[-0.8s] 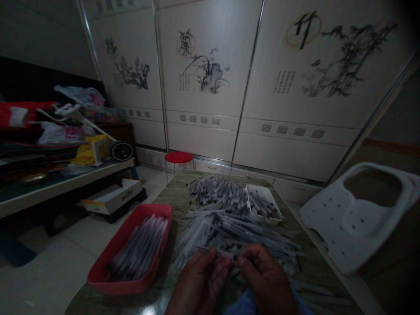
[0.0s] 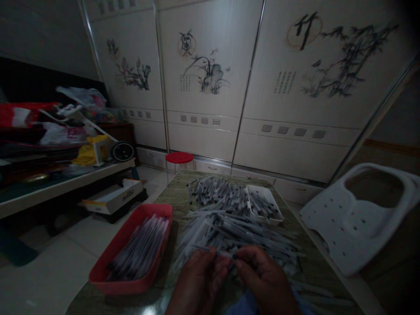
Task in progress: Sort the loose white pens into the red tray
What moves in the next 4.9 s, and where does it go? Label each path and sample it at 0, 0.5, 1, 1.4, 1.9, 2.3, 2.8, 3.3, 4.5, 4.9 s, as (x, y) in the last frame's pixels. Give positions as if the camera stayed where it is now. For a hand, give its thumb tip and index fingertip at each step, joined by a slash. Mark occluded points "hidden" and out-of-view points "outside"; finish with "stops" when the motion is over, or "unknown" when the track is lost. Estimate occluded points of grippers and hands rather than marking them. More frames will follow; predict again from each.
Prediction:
right hand: (236, 260)/(235, 260) (237, 259)/(234, 267) (241, 255)/(238, 272) (244, 256)/(242, 284) (243, 259)/(245, 284) (242, 267)/(241, 281) (242, 266)/(240, 275) (245, 262)/(244, 286) (246, 263)/(246, 286) (244, 260)/(240, 276)

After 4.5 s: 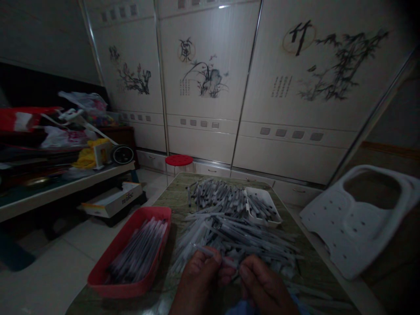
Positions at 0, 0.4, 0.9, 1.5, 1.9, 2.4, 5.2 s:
translucent white pen: (218, 257) (219, 255) (266, 252) (288, 257) (293, 259) (283, 260) (238, 258)
left hand: (221, 253)/(216, 257) (222, 254)/(217, 256) (218, 250)/(216, 248) (231, 266)/(240, 257) (236, 260)/(241, 259) (227, 244)/(223, 237) (237, 261)/(237, 270)
right hand: (242, 264)/(243, 288) (241, 262)/(237, 278) (279, 252)/(280, 255) (304, 256)/(304, 268) (311, 259)/(309, 271) (301, 261)/(299, 273) unknown

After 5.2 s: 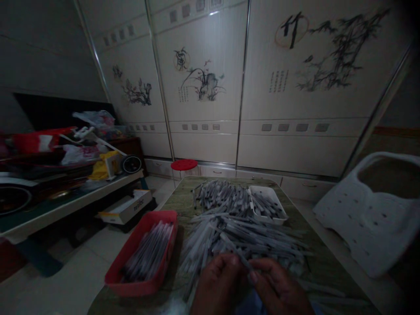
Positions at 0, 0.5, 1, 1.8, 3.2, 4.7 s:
translucent white pen: (239, 255) (181, 228) hidden hidden hidden hidden
left hand: (236, 258)/(239, 266) (188, 242)/(190, 236) (152, 244)/(152, 243) (204, 262)/(211, 265) (209, 256)/(215, 258) (207, 245)/(210, 243)

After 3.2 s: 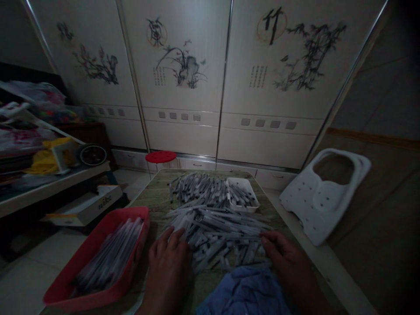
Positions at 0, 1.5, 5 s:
left hand: (182, 252)/(189, 252) (179, 242)/(183, 239) (185, 251)/(187, 251)

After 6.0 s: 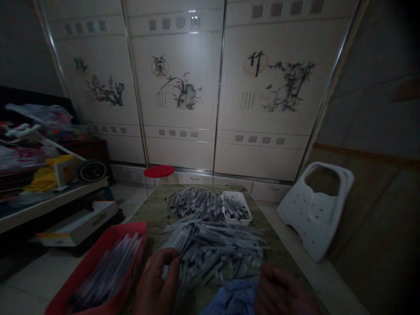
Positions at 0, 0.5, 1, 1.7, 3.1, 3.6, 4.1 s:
left hand: (177, 260)/(178, 259) (182, 260)/(180, 259) (185, 262)/(183, 260) (202, 268)/(201, 269) (186, 260)/(187, 256) (170, 261)/(169, 252) (171, 249)/(169, 239)
right hand: (273, 268)/(272, 282) (259, 279)/(261, 298) (266, 296)/(267, 312) (271, 272)/(274, 287) unknown

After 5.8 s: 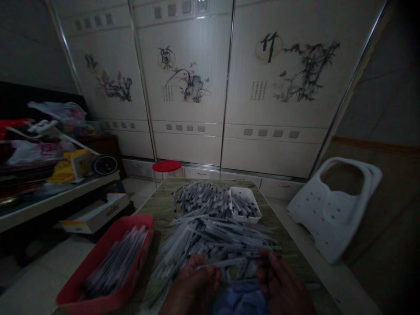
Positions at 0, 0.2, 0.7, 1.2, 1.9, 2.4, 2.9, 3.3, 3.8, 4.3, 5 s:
translucent white pen barrel: (223, 263) (224, 265) (232, 265) (239, 274) (211, 246) (206, 243) (199, 241) (194, 239) (191, 239) (184, 239) (177, 240)
left hand: (216, 269)/(204, 269) (218, 269)/(206, 271) (222, 273)/(210, 275) (236, 293)/(236, 295) (213, 264)/(212, 266) (208, 263)/(207, 264) (199, 259)/(202, 261) (194, 258)/(197, 260) (191, 255)/(195, 258) (184, 253)/(187, 255) (175, 254)/(179, 255)
right hand: (269, 257)/(262, 255) (267, 256)/(263, 255) (259, 255)/(252, 255) (251, 258)/(245, 253) (258, 259)/(255, 259) (246, 274)/(242, 272) (242, 267)/(235, 265) (260, 256)/(253, 255) (255, 261)/(246, 258) (234, 262)/(226, 259) (209, 272)/(197, 269)

